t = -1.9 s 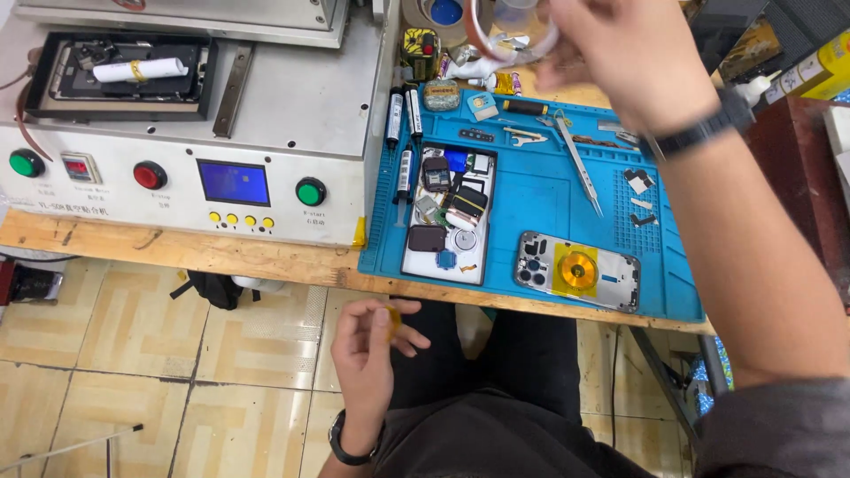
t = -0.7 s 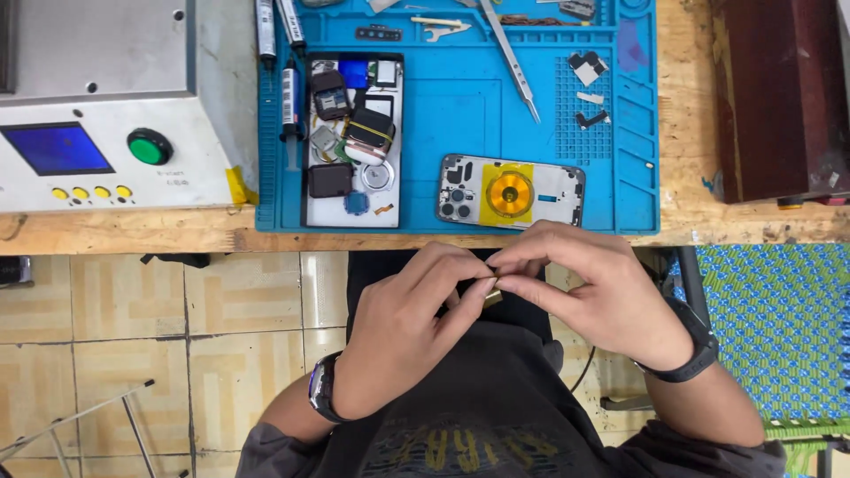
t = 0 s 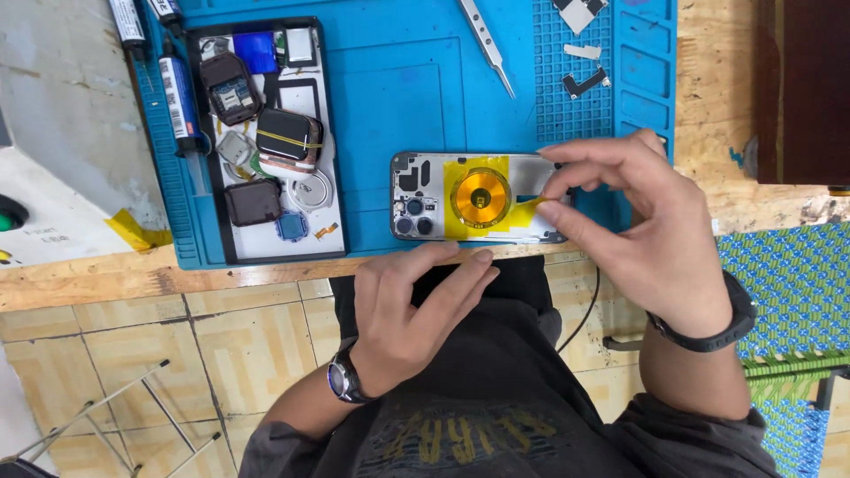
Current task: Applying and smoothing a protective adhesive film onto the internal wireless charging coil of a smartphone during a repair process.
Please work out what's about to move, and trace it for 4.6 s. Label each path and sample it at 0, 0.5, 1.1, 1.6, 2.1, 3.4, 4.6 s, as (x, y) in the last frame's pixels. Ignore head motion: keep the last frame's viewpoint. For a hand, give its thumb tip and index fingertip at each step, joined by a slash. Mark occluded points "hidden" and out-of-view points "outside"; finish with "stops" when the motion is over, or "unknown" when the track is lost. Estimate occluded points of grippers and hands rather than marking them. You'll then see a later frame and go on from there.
piece of yellow adhesive film: (515, 218) (520, 218) (499, 212) (495, 210) (495, 210) (483, 208) (478, 207)
left hand: (488, 267)/(482, 251) (493, 249)/(487, 235) (478, 245)/(494, 235) (493, 251)/(485, 247) (500, 239)/(501, 225) (508, 239)/(505, 219) (505, 244)/(501, 228)
right hand: (542, 210)/(549, 149) (541, 212)/(546, 154) (517, 199)/(518, 152) (518, 193)/(517, 150) (517, 189)/(516, 151) (536, 210)/(523, 179) (536, 246)/(508, 159)

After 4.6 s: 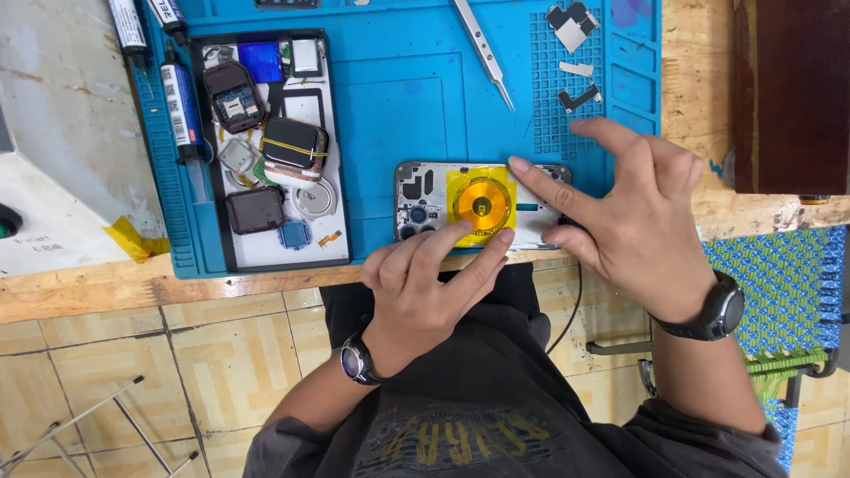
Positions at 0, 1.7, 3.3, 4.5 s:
smartphone housing with charging coil: (482, 206) (463, 239) (408, 222) (397, 211)
left hand: (507, 248)/(506, 233) outside (449, 329)/(396, 241) (434, 313)/(385, 212)
right hand: (540, 249)/(512, 167) (485, 298)/(503, 187) unknown

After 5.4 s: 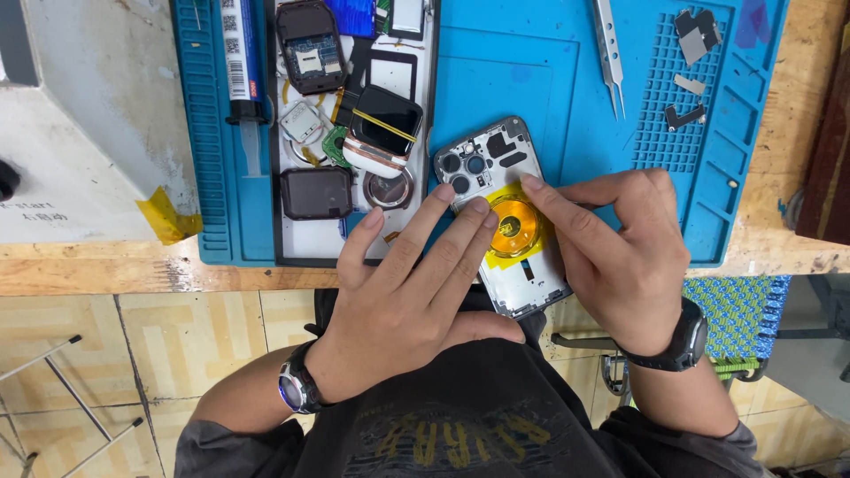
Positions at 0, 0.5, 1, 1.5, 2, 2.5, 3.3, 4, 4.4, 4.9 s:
small razor blade: hidden hidden hidden hidden (545, 214) (540, 219) (525, 234) (519, 246) (516, 254) (612, 287)
left hand: (532, 335)/(491, 216) (535, 346)/(494, 212) (531, 332)/(496, 211) (535, 329)/(490, 211) (536, 324)/(491, 210) (532, 319)/(490, 210) (520, 318)/(485, 214) (513, 316)/(485, 217) (506, 320)/(486, 217) (533, 325)/(492, 221)
right hand: (547, 204)/(531, 179) (565, 207)/(547, 185) (570, 215)/(558, 191) (565, 224)/(561, 198) (562, 231)/(558, 206) (560, 239)/(557, 217) (546, 260)/(550, 235) (538, 271)/(546, 247) (533, 278)/(541, 255) (616, 295)/(649, 279)

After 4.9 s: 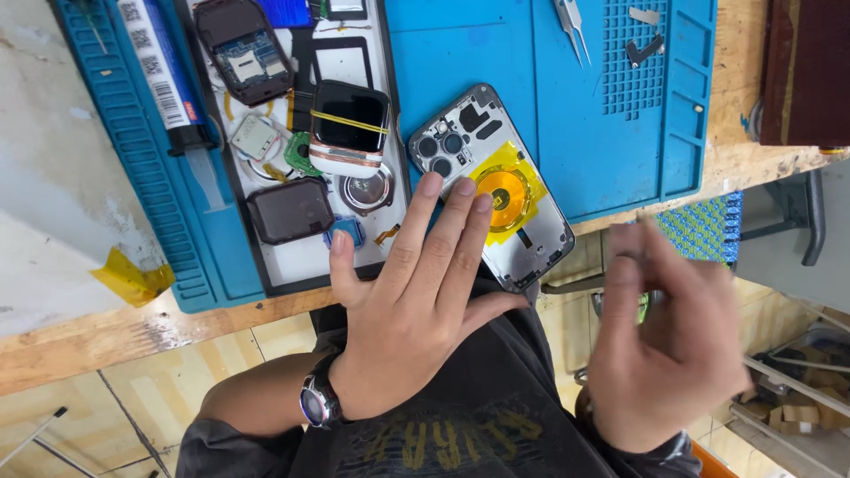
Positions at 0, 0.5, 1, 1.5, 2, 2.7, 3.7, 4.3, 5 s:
smartphone housing with charging coil: (494, 190) (511, 196) (551, 259) (598, 168) (583, 152) (556, 123) stops
small razor blade: (626, 243) (604, 210) (725, 244) (756, 242) (569, 177) (534, 157) (526, 165) (532, 171) (534, 174)
left hand: (542, 292)/(483, 199) (506, 272)/(467, 203) (486, 231)/(627, 217) (585, 212)/(675, 120) (546, 217)/(524, 204) (530, 196)/(525, 160) (528, 187)/(519, 154) (526, 186)/(520, 166) (522, 182)/(520, 165)
right hand: (620, 245)/(650, 222) (617, 218)/(627, 198) (729, 255)/(739, 249) (757, 250)/(774, 226) (581, 181)/(588, 162) (545, 168)/(554, 147) (535, 172)/(541, 155) (544, 181)/(545, 168) (555, 193)/(548, 173)

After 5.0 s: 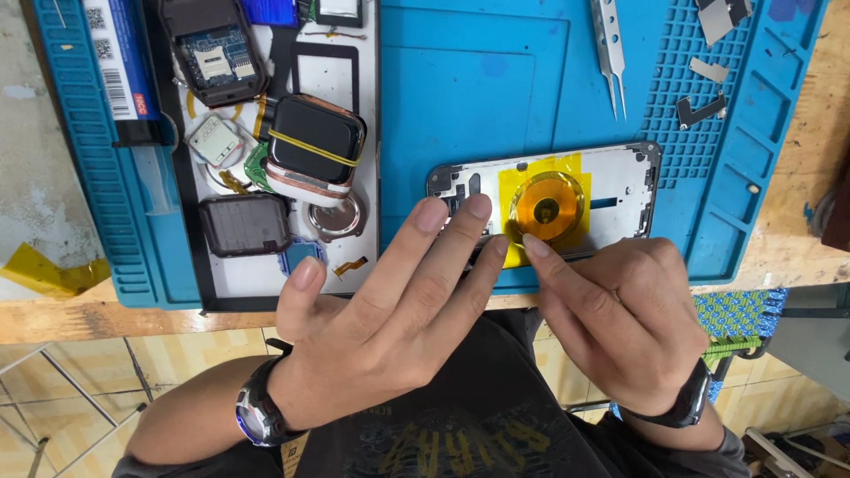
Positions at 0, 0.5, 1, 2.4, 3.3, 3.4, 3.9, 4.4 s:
smartphone housing with charging coil: (545, 207) (540, 209) (541, 208) (539, 209) (539, 209) (538, 211) (529, 214) (522, 214)
small razor blade: (521, 242) (518, 240) hidden (566, 248) (588, 247) (589, 250) (599, 247) (601, 246)
left hand: (491, 261)/(495, 239) (493, 258)/(491, 238) (486, 258)/(483, 243) (490, 247)/(478, 242) (485, 255)/(480, 244) (484, 259)/(477, 246) (476, 262)/(469, 241) (493, 261)/(485, 230)
right hand: (541, 268)/(536, 246) (550, 276)/(536, 250) (569, 282)/(547, 255) (597, 290)/(563, 260) (610, 281)/(574, 257) (612, 280)/(573, 262) (610, 273)/(579, 249) (595, 258)/(589, 247)

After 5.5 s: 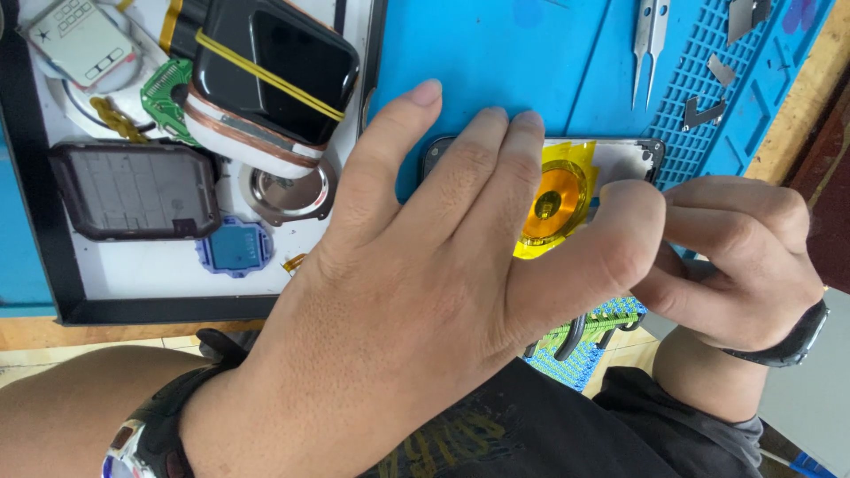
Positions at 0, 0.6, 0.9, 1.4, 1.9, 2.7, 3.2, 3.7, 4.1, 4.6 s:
smartphone housing with charging coil: (547, 202) (551, 198) (546, 201) (545, 209) (569, 269) (590, 320) (580, 364) (537, 260) (524, 237) (496, 224)
small razor blade: hidden hidden (633, 212) (630, 203) outside outside hidden hidden hidden hidden
orange-handled craft knife: hidden hidden hidden hidden hidden hidden hidden outside (642, 422) (619, 396)
left hand: (585, 215)/(624, 176) (591, 235)/(615, 186) (585, 235)/(599, 194) (575, 234)/(582, 206) (492, 315)/(666, 223) (498, 311)/(712, 297) (523, 292)/(733, 356) (517, 383)/(529, 388) (508, 352)/(528, 351) (494, 350)/(510, 341)
right hand: (628, 239)/(657, 222) (621, 221)/(642, 200) (621, 211)/(641, 190) (642, 243)/(636, 206) outside outside outside outside (619, 411)/(607, 371) (576, 370)/(576, 332)

